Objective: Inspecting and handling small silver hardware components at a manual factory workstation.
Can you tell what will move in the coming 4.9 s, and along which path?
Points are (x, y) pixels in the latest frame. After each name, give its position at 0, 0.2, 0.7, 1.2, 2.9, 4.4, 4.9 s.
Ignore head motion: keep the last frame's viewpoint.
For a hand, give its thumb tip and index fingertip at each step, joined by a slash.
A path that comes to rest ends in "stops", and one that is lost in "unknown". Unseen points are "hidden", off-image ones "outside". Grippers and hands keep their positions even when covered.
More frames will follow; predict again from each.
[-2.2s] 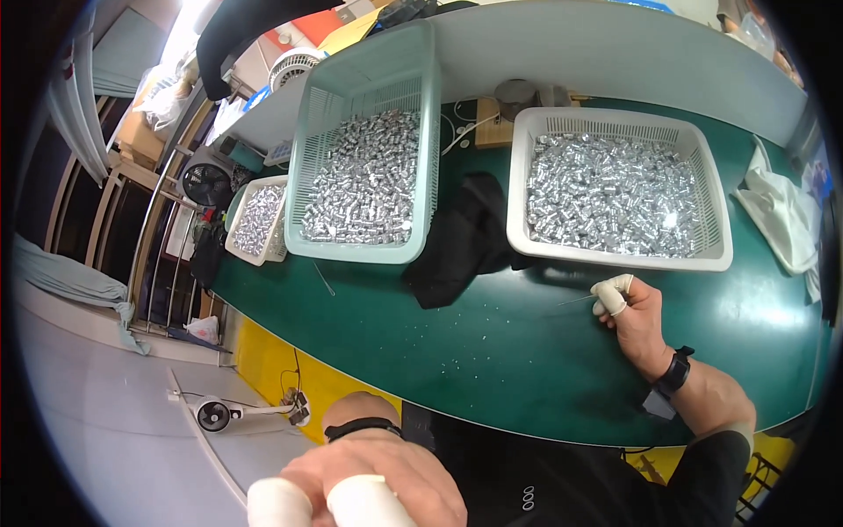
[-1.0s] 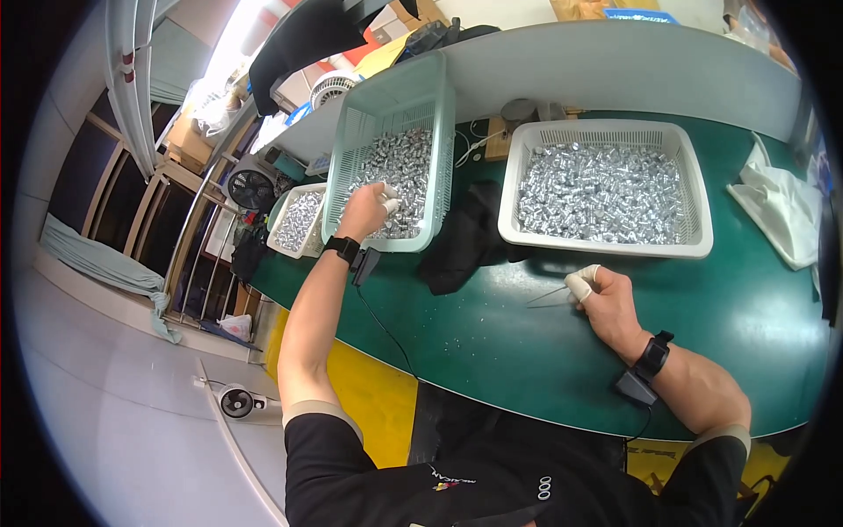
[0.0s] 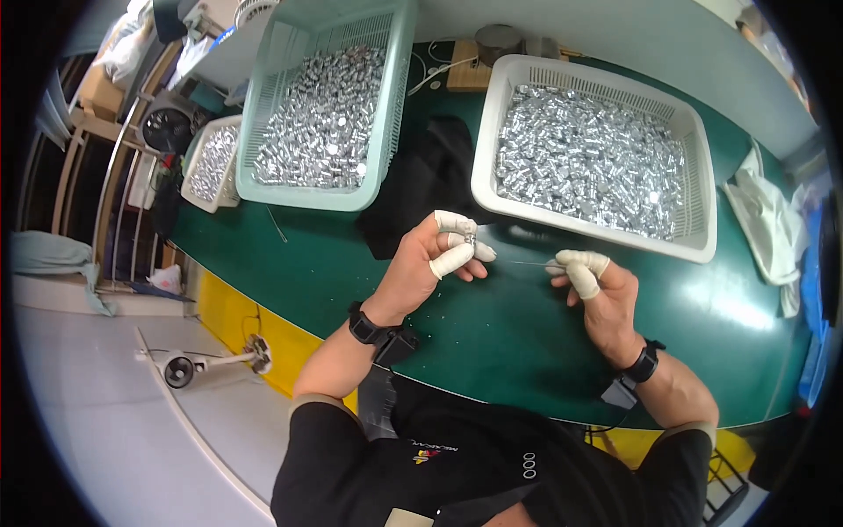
thin metal needle tool: (527, 263) (520, 271) (502, 257) (507, 256) (503, 243) (505, 241) (502, 249)
left hand: (467, 247)/(470, 230) (470, 252)/(473, 237) (476, 259)/(470, 239) (481, 264)/(471, 243) (467, 249)/(461, 231) (462, 243)/(454, 224) (470, 253)/(466, 235)
right hand: (570, 265)/(557, 259) (572, 278)/(558, 268) (546, 277)/(539, 259) (548, 277)/(544, 259) (548, 240)/(529, 255) (542, 248)/(532, 252) (538, 255)/(526, 257)

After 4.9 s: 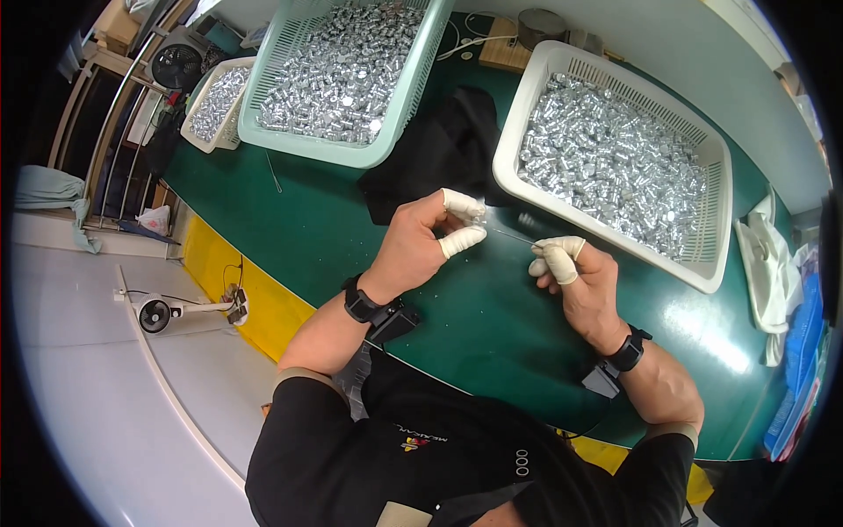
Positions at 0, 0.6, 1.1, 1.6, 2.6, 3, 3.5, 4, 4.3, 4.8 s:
thin metal needle tool: (512, 236) (516, 230) (515, 235) (516, 236) (514, 238) (523, 243) (527, 247) (526, 248) (520, 253) (518, 246)
small silver cylindrical component: (478, 220) (475, 216) (473, 218) (473, 218) (471, 224) (485, 229) (475, 227) (480, 232) (485, 240) (488, 244)
left hand: (478, 234)/(477, 214) (467, 217)/(472, 203) (467, 221)/(469, 206) (467, 221)/(468, 207) (471, 232)/(470, 219) (474, 226)/(477, 217) (467, 225)/(473, 215) (475, 230)/(478, 219) (480, 243)/(482, 227) (486, 248)/(485, 233)
right hand: (549, 249)/(535, 249) (554, 247)/(540, 246) (552, 253)/(544, 255) (550, 253)/(545, 254) (541, 256)/(538, 262) (550, 258)/(550, 249) (550, 266)/(558, 250) (546, 266)/(556, 253) (541, 270)/(539, 257) (549, 248)/(532, 247)

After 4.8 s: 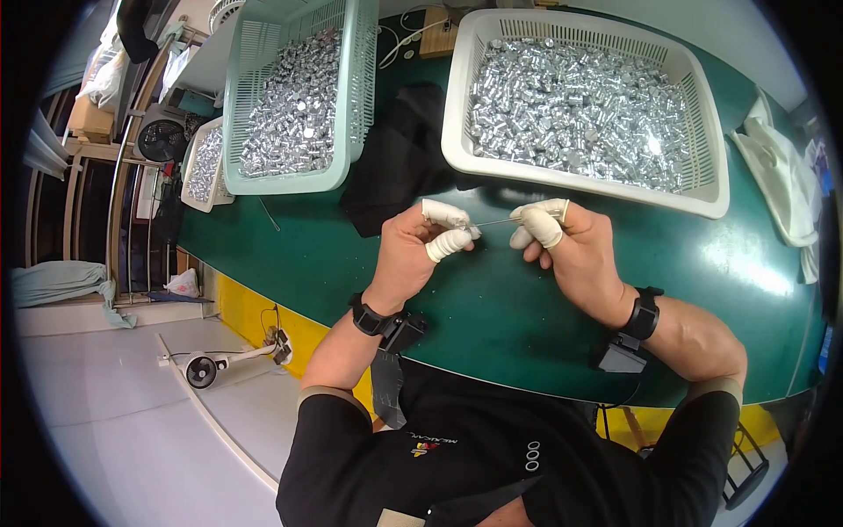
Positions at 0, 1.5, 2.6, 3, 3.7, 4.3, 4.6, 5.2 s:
thin metal needle tool: (497, 223) (497, 223) (498, 218) (515, 219) (492, 228) stops
small silver cylindrical component: (468, 229) (467, 222) (466, 220) (439, 207) (449, 224) (467, 231) (463, 222) (461, 222)
left hand: (466, 234)/(463, 219) (456, 223)/(459, 209) (464, 230)/(466, 205) (444, 216)/(439, 196) (464, 239)/(453, 212) (464, 237)/(464, 214) stops
right hand: (528, 216)/(513, 219) (528, 228)/(519, 218) (532, 214)/(514, 221) (548, 223)/(533, 217) (533, 236)/(520, 225) (527, 231)/(512, 226) (526, 220)/(512, 226) (525, 232)/(518, 214)

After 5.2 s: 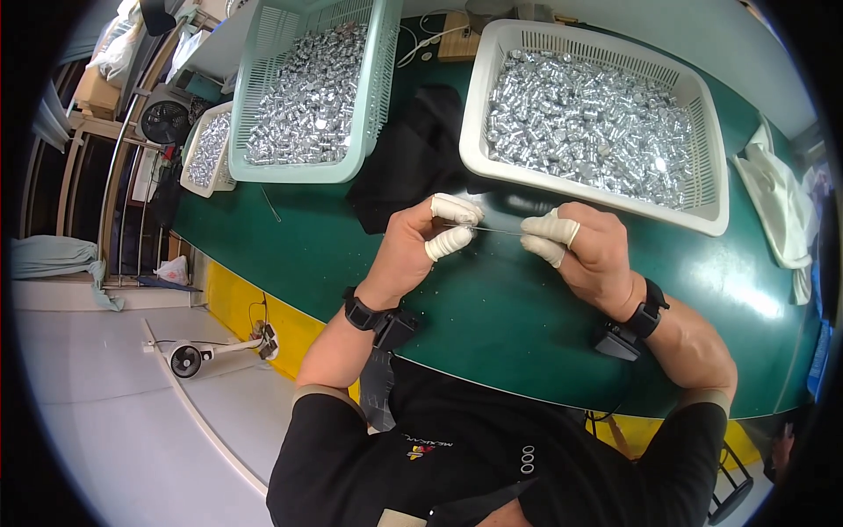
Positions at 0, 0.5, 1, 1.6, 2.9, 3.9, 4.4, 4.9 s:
thin metal needle tool: (501, 231) (496, 234) (497, 229) (486, 236) (499, 226) (485, 258) (488, 258) (492, 236)
small silver cylindrical component: (470, 225) (466, 226) (462, 225) (455, 230) (462, 222) (326, 227) (330, 241) (440, 227)
left hand: (471, 236)/(473, 222) (467, 235)/(468, 222) (462, 235)/(463, 225) (458, 239)/(457, 232) (463, 233)/(465, 218) (322, 232)/(320, 218) (330, 246)/(328, 232) (433, 232)/(439, 212)
right hand: (535, 239)/(528, 221) (528, 241)/(529, 231) (524, 240)/(521, 219) (511, 260)/(513, 247) (526, 235)/(523, 243) (520, 249)/(524, 258) (520, 248)/(518, 250) (553, 248)/(550, 223)

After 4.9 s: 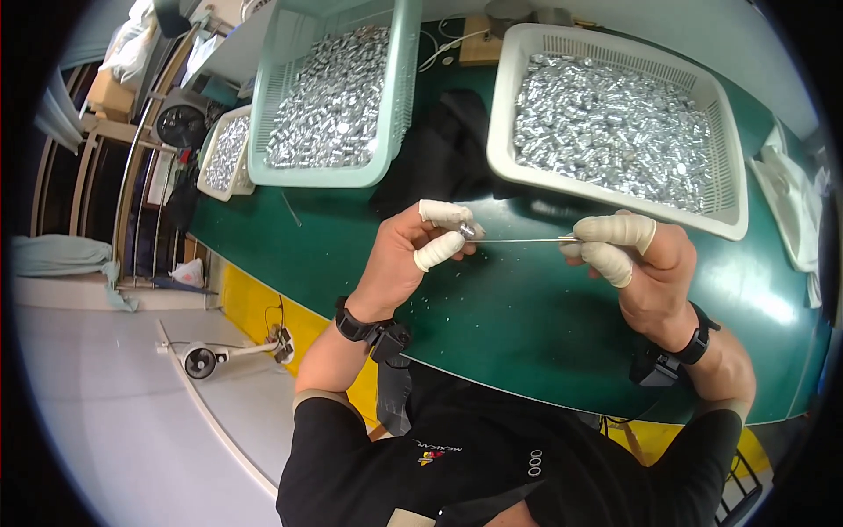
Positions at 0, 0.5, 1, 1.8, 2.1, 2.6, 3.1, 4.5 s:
thin metal needle tool: (522, 240) (534, 224) (530, 229) (509, 235) (502, 243) (509, 247) (512, 242) (517, 247)
small silver cylindrical component: (466, 231) (481, 230) (485, 235) (464, 237) (459, 242) (455, 241) (464, 240) (489, 246)
left hand: (460, 236)/(465, 216) (475, 232)/(477, 214) (478, 240)/(481, 220) (459, 237)/(464, 223) (456, 240)/(462, 229) (454, 240)/(459, 229) (460, 239)/(466, 229) (487, 249)/(488, 238)
right hand: (583, 251)/(580, 227) (574, 236)/(578, 219) (565, 247)/(569, 228) (530, 245)/(529, 238) (525, 259)/(531, 242) (529, 254)/(538, 253) (533, 250)/(540, 244) (543, 261)/(548, 252)

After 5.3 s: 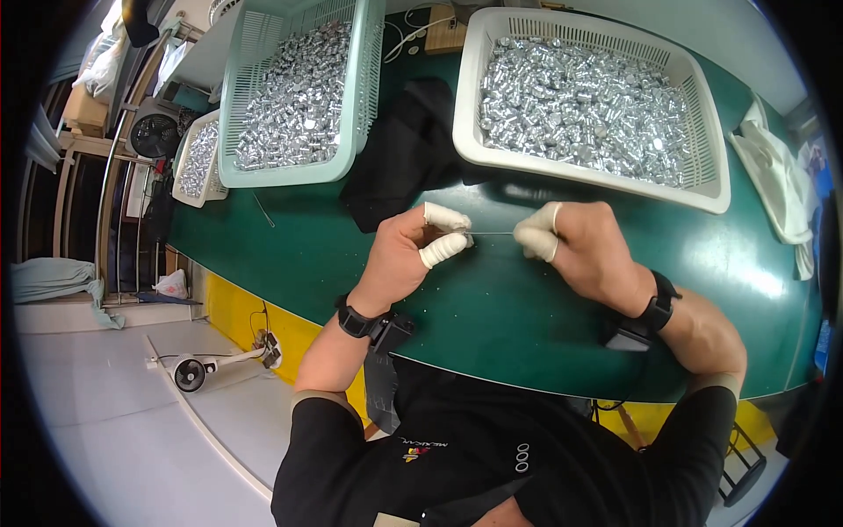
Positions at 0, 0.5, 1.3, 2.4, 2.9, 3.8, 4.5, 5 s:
thin metal needle tool: (494, 233) (495, 235) (481, 249) hidden (476, 247) (477, 266) (483, 271) (488, 267)
small silver cylindrical component: (465, 233) (468, 232) (334, 222) (380, 247) (393, 249) (432, 248) (442, 253) (449, 256)
left hand: (461, 239)/(462, 229) (465, 239)/(466, 225) (328, 227)/(325, 211) (365, 241)/(388, 245) (378, 243)/(399, 249) (420, 248)/(436, 244) unknown
right hand: (522, 243)/(529, 233) (523, 239)/(531, 238) (520, 240)/(524, 253) unknown

